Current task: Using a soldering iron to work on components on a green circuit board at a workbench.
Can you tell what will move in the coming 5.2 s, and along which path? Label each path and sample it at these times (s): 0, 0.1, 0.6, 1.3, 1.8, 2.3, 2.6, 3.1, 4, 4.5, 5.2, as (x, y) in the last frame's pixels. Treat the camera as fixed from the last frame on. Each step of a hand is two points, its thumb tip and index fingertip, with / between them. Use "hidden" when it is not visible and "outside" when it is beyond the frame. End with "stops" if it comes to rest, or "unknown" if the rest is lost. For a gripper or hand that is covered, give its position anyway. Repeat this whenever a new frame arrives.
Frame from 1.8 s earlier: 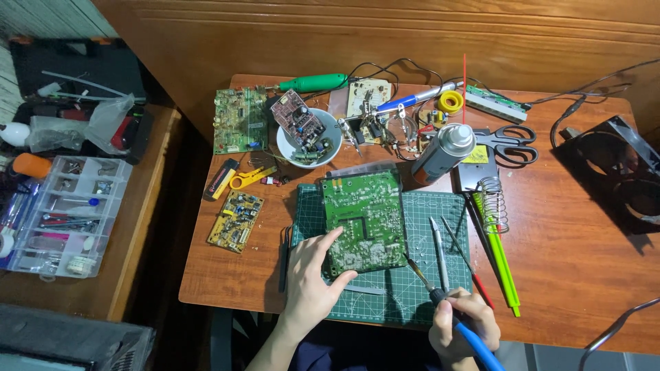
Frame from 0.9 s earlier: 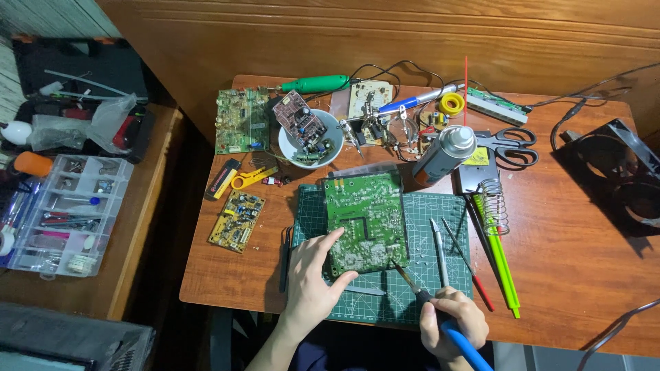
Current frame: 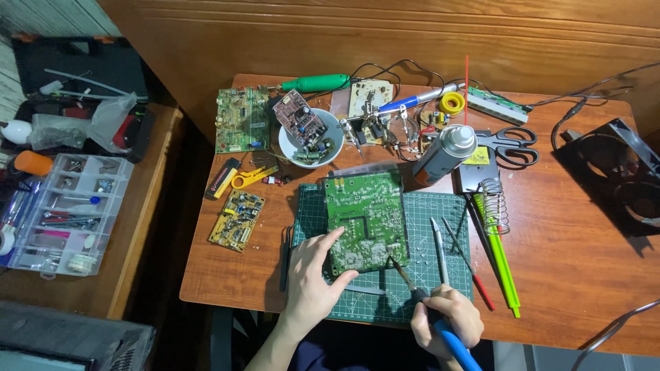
blue-handled soldering iron: (430, 308) (431, 309) (444, 311) (446, 309) (441, 308) (443, 310) (430, 303) (426, 302) stops
right hand: (418, 300)/(424, 302) (422, 301)/(425, 305) (444, 305)/(444, 310) (447, 304)/(446, 306) (440, 301)/(441, 305) (443, 305)/(443, 307) (428, 295)/(430, 298) (423, 294)/(424, 298) stops

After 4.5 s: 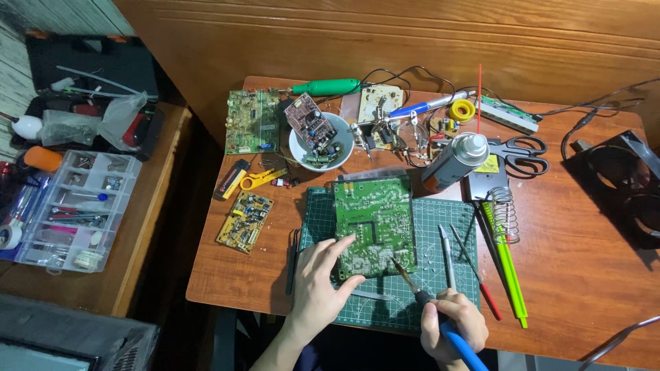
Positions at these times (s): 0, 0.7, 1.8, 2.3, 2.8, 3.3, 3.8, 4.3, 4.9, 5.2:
blue-handled soldering iron: (433, 309) (433, 309) (437, 307) (434, 306) (424, 304) (423, 305) (421, 304) (422, 303) (422, 302) (427, 303)
right hand: (431, 302)/(431, 306) (431, 300)/(431, 305) (436, 298)/(439, 299) (430, 299)/(435, 299) (416, 296)/(420, 297) (415, 298)/(420, 298) (413, 297)/(417, 298) (413, 295)/(419, 295) (411, 294)/(418, 294) (419, 297)/(424, 295)

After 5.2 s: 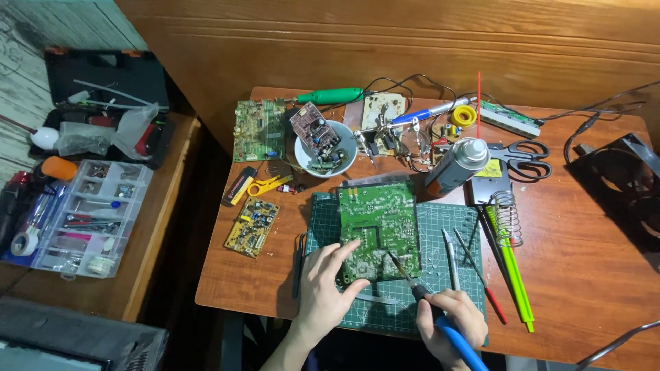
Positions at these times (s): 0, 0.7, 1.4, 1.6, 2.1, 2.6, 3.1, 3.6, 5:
right hand: (422, 300)/(428, 298) (434, 298)/(437, 298) (434, 300)/(436, 300) (439, 300)/(441, 302) (435, 298)/(438, 297) (442, 299)/(444, 301) (442, 301)/(444, 306) (440, 301)/(444, 307) (439, 299)/(442, 302)

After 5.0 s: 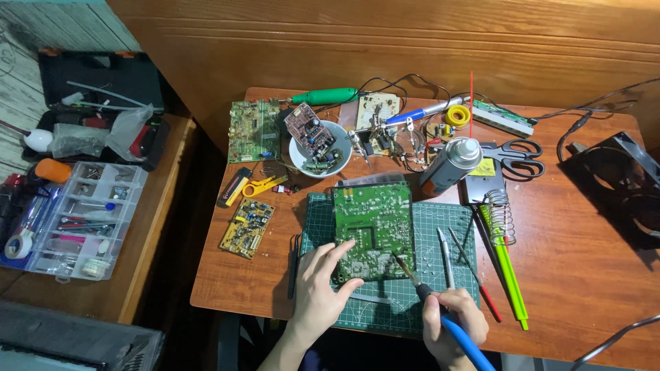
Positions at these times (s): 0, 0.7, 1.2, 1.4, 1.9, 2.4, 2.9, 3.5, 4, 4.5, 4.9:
right hand: (432, 297)/(435, 301) (432, 282)/(435, 297) (439, 289)/(439, 296) (441, 293)/(441, 298) (438, 294)/(439, 300) stops

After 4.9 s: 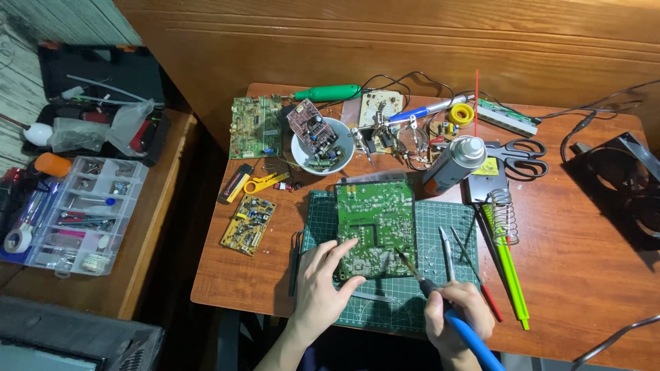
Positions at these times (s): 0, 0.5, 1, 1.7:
blue-handled soldering iron: (441, 303) (443, 303) (443, 303) (425, 309)
right hand: (437, 293)/(438, 295) (440, 294)/(445, 296) (438, 292)/(442, 294) (422, 305)/(424, 304)

